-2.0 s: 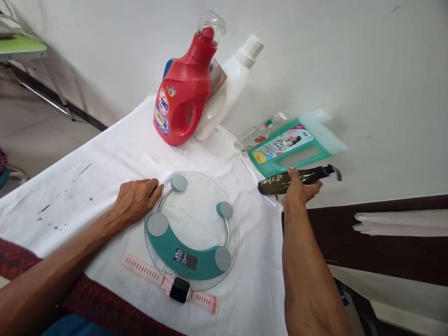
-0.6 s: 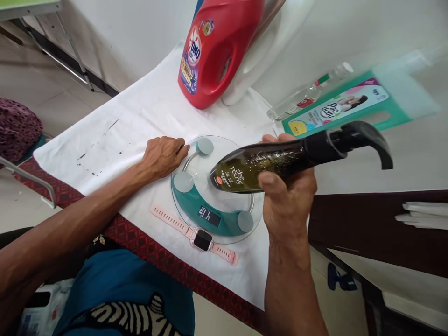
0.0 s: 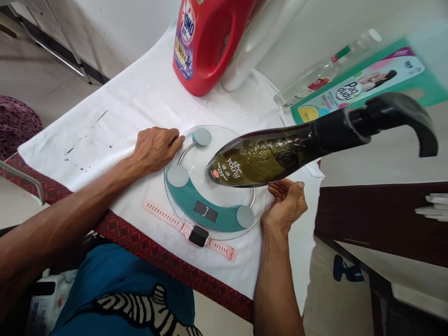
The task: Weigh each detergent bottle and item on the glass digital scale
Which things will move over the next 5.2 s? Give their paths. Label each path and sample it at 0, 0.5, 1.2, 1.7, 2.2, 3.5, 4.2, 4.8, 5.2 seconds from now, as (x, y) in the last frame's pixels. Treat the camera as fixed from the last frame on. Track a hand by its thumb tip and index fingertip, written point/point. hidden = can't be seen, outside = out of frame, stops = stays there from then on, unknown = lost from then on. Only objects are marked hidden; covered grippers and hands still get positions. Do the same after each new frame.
dark olive pump bottle: (280, 152) (280, 152) (280, 152) (269, 140) (252, 56) (248, 54) stops
green Paodudu detergent jug: (367, 90) (367, 90) (367, 90) (367, 90) (367, 90) (400, 107) (395, 144) (338, 136) (338, 136)
right hand: (304, 181)/(279, 181) (296, 181)/(272, 182) (310, 192)/(313, 172) (250, 144)/(280, 127) (239, 48)/(260, 47) (427, 92)/(442, 107) outside (441, 230)/(322, 205) (294, 191)/(282, 211)

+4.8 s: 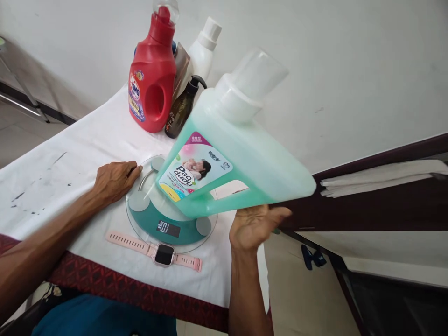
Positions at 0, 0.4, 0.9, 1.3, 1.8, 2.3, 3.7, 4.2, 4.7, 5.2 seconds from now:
green Paodudu detergent jug: (221, 159) (221, 159) (221, 159) (221, 159) (221, 159) (214, 166) (134, 87) stops
small clear bottle with white cap: (231, 117) (231, 117) (231, 117) (231, 117) (231, 117) (231, 117) (231, 117) (227, 129) (218, 157) (192, 174)
right hand: (278, 203)/(239, 203) (232, 197)/(230, 214) (230, 197)/(228, 214) (234, 198)/(226, 213) (241, 199)/(231, 210) (234, 168)/(247, 191) (225, 102)/(242, 105) unknown

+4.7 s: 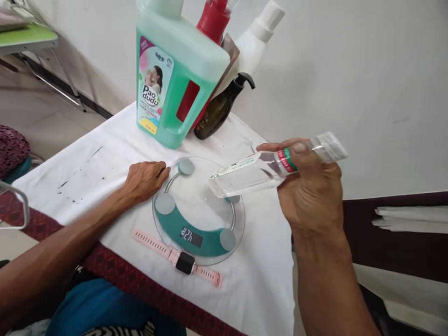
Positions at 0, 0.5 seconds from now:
small clear bottle with white cap: (262, 171) (225, 189)
right hand: (295, 136)/(279, 149) (236, 168)/(237, 164)

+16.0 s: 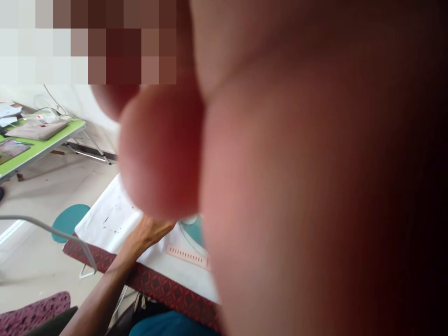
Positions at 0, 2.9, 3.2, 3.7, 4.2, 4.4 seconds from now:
left hand: (184, 205)/(180, 181) (153, 184)/(155, 179) (171, 174)/(171, 172) (185, 165)/(186, 172) (188, 172)/(188, 176) (188, 172)/(187, 176)

